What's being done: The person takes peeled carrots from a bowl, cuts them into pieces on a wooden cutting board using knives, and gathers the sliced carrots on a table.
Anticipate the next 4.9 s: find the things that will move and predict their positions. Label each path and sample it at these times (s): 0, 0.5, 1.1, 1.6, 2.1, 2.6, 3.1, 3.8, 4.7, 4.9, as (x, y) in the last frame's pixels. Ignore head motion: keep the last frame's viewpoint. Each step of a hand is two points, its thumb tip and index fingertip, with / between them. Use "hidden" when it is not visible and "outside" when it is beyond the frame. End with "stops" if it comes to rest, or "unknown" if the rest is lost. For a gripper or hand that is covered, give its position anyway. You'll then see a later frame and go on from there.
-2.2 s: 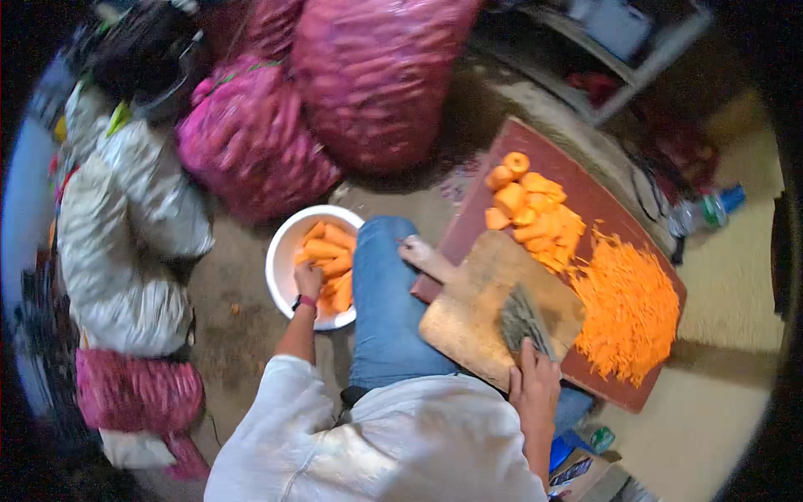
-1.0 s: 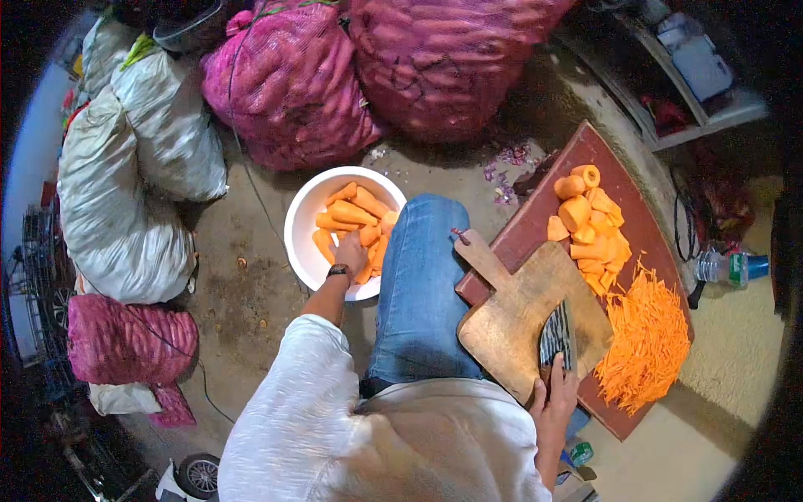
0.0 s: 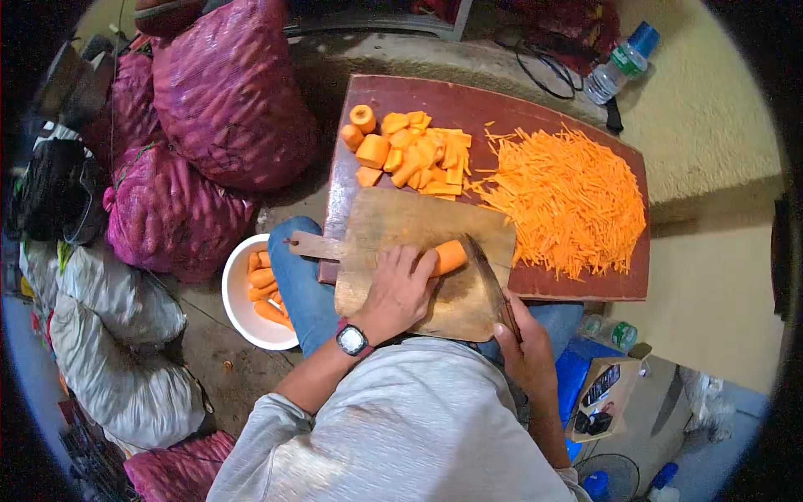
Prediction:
kitchen knife with wooden handle: (491, 284) (461, 294) (456, 293) (443, 292) (452, 290) (452, 283) (443, 285) stops
left hand: (430, 283)/(433, 255) (423, 282)/(426, 261) (422, 282)/(425, 259) (402, 287)/(402, 258) (413, 288)/(418, 265) (417, 289)/(425, 264) (414, 285)/(414, 263) (413, 286)/(416, 263) (390, 277)/(395, 260) (386, 275)/(391, 261)
right hand: (499, 326)/(504, 289) (474, 341)/(476, 310) (466, 339)/(471, 308) (457, 342)/(462, 310) (465, 338)/(468, 304) (469, 331)/(470, 297) (461, 337)/(466, 307) (463, 333)/(462, 302) (459, 329)/(462, 299) (458, 328)/(462, 299)

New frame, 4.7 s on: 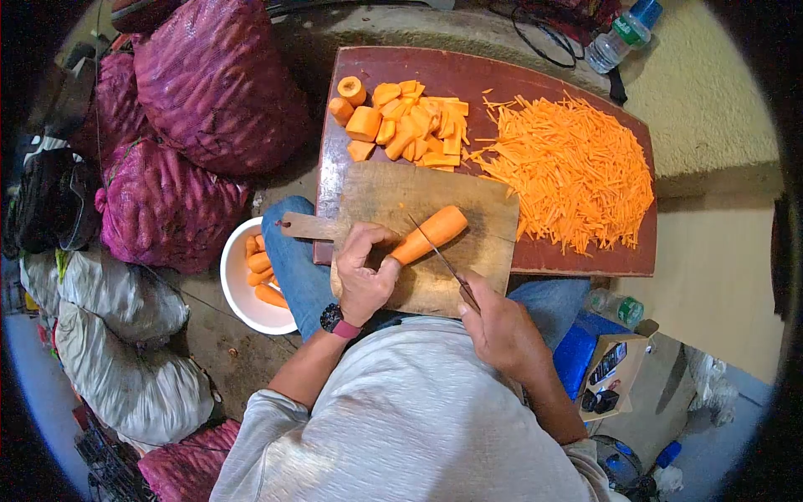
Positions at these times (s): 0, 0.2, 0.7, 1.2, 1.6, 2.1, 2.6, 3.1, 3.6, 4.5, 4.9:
kitchen knife with wooden handle: (443, 259) (442, 257) (441, 256) (426, 236) (427, 241) (427, 241) (462, 233) (485, 245) (481, 245) (500, 239) (491, 241)
tapered peeled carrot: (429, 236) (428, 236) (429, 234) (422, 219) (425, 224) (430, 249) (397, 229) (335, 137) (348, 128) (341, 129) (341, 129)
thick carrot half: hidden hidden hidden hidden hidden hidden (465, 242) (465, 242) (465, 242) (466, 247) (414, 218)
left hand: (386, 255)/(390, 238) (382, 253)/(386, 239) (418, 260)/(420, 245) (406, 241)/(405, 221) (415, 248)/(407, 225) (428, 265)/(422, 245) (405, 244)/(394, 215) (337, 140)/(338, 117) (349, 141)/(344, 96) (464, 264)/(459, 220) (406, 236)/(402, 202)
right hand: (461, 309)/(464, 277) (460, 308)/(463, 277) (460, 308)/(462, 272) (441, 277)/(448, 254) (441, 284)/(450, 261) (445, 288)/(454, 270) (473, 285)/(476, 261) (491, 297)/(497, 272) (489, 293)/(494, 271) (500, 283)/(499, 270) (494, 284)/(495, 268)

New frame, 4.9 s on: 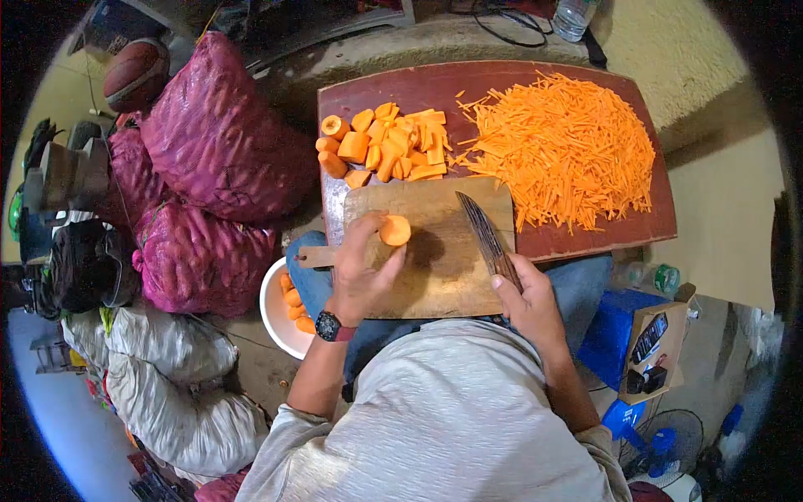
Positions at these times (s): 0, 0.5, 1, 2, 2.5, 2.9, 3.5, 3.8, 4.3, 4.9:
kitchen knife with wooden handle: (484, 237) (472, 244) (474, 244) (460, 254) (457, 254) (461, 252) (460, 254) (460, 254) (459, 256) (477, 243)
thick carrot half: (394, 231) (314, 191) (332, 186) stops
carrot chunk with ringed core: (334, 128) (334, 128) (334, 128) (334, 128) (334, 128) (334, 128) (334, 128) (331, 129) (333, 124) (412, 225)
left hand: (399, 248)/(385, 219) (322, 203)/(310, 174) (341, 197)/(322, 167) (294, 191)/(292, 182) (335, 153)/(334, 126) (361, 163)/(361, 139) (362, 160)/(372, 138) (328, 129)/(321, 104) (333, 132)/(330, 112) (407, 236)/(405, 206)
right hand: (494, 278)/(495, 262) (481, 286)/(486, 266) (482, 285)/(485, 264) (472, 300)/(474, 267) (467, 300)/(473, 266) (473, 299)/(476, 265) (470, 299)/(476, 266) (471, 300)/(476, 265) (469, 303)/(475, 265) (488, 287)/(487, 268)

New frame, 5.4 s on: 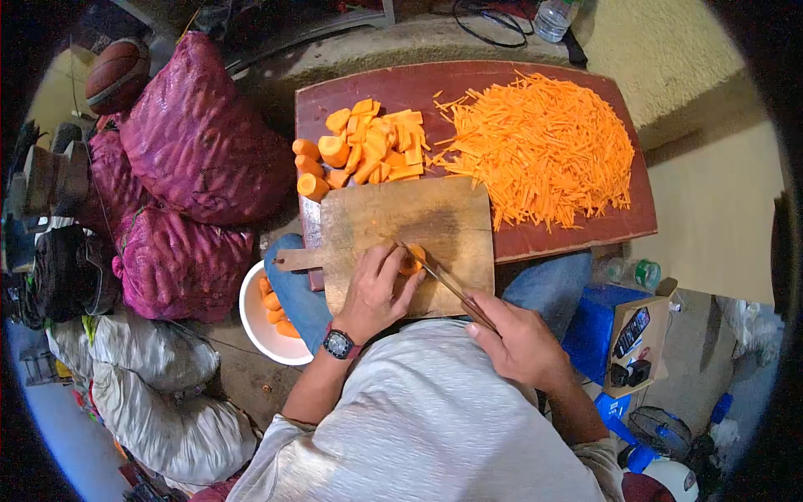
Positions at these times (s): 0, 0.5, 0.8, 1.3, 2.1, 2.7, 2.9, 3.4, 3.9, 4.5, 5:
kitchen knife with wooden handle: (442, 277) (439, 280) (430, 261) (433, 267) (417, 249) (433, 276) (424, 270) (430, 273) (416, 251) (426, 273) (411, 257)
right hand: (471, 329)/(470, 289) (471, 334)/(473, 301) (457, 307)/(459, 281) (463, 315)/(465, 289) (443, 290)/(443, 265) (469, 327)/(470, 302) (459, 319)/(459, 290) (460, 323)/(463, 299) (439, 281)/(440, 261) (462, 321)/(461, 292) (442, 302)/(445, 276)

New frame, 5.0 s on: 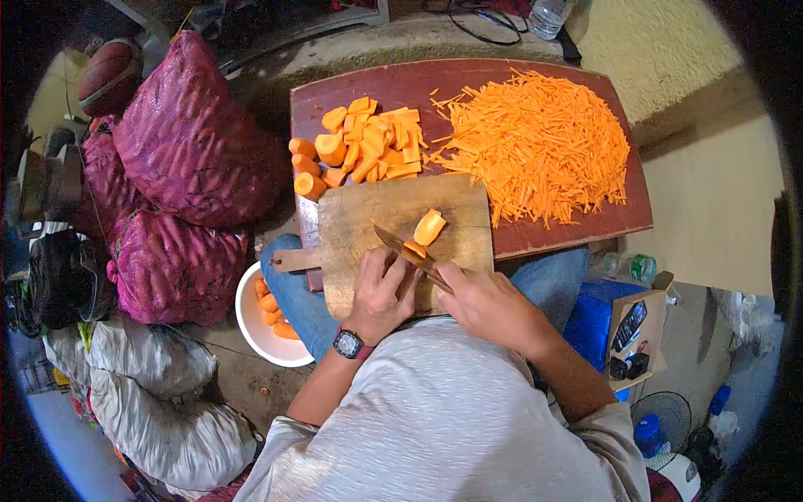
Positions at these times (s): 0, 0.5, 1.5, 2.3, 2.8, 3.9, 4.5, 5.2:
kitchen knife with wooden handle: (412, 255) (432, 234) (446, 273) (440, 276) (436, 274) (426, 268) (408, 247) (423, 268)
left hand: (413, 274)/(410, 254) (412, 275)/(402, 253) (420, 279)/(392, 261) (406, 276)/(404, 256) (406, 275)/(405, 252) (400, 274)/(400, 254) (403, 274)/(403, 259) (401, 276)/(396, 256)
right hand: (444, 299)/(446, 273) (455, 262)/(451, 257) (467, 319)/(466, 288) (469, 323)/(469, 294) (467, 320)/(468, 294) (462, 314)/(463, 288) (434, 282)/(439, 266) (458, 309)/(460, 285)

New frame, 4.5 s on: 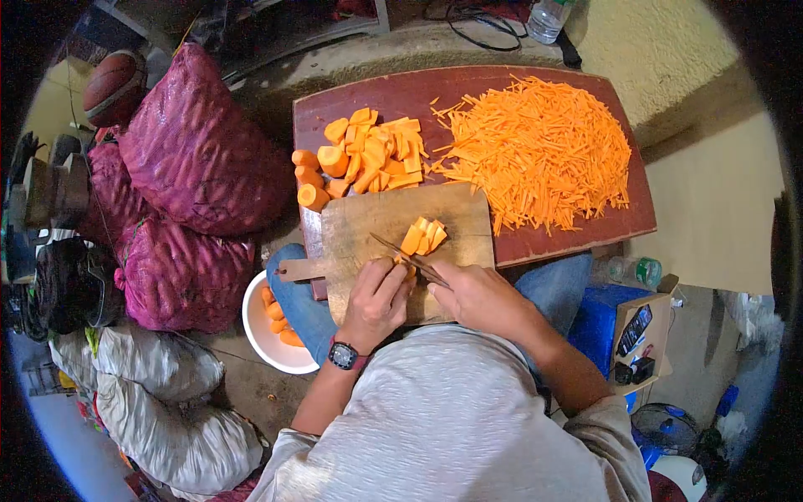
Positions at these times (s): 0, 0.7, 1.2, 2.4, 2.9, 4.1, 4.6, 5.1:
kitchen knife with wooden handle: (409, 257) (423, 277) (419, 258) (440, 281) (426, 273) (430, 275) (420, 265) (421, 275)
right hand: (434, 291)/(440, 275) (458, 318)/(460, 294) (442, 286)/(442, 271) (471, 325)/(468, 302) (450, 303)/(450, 291) (458, 316)/(456, 297) (448, 305)/(449, 289) (449, 310)/(448, 291)

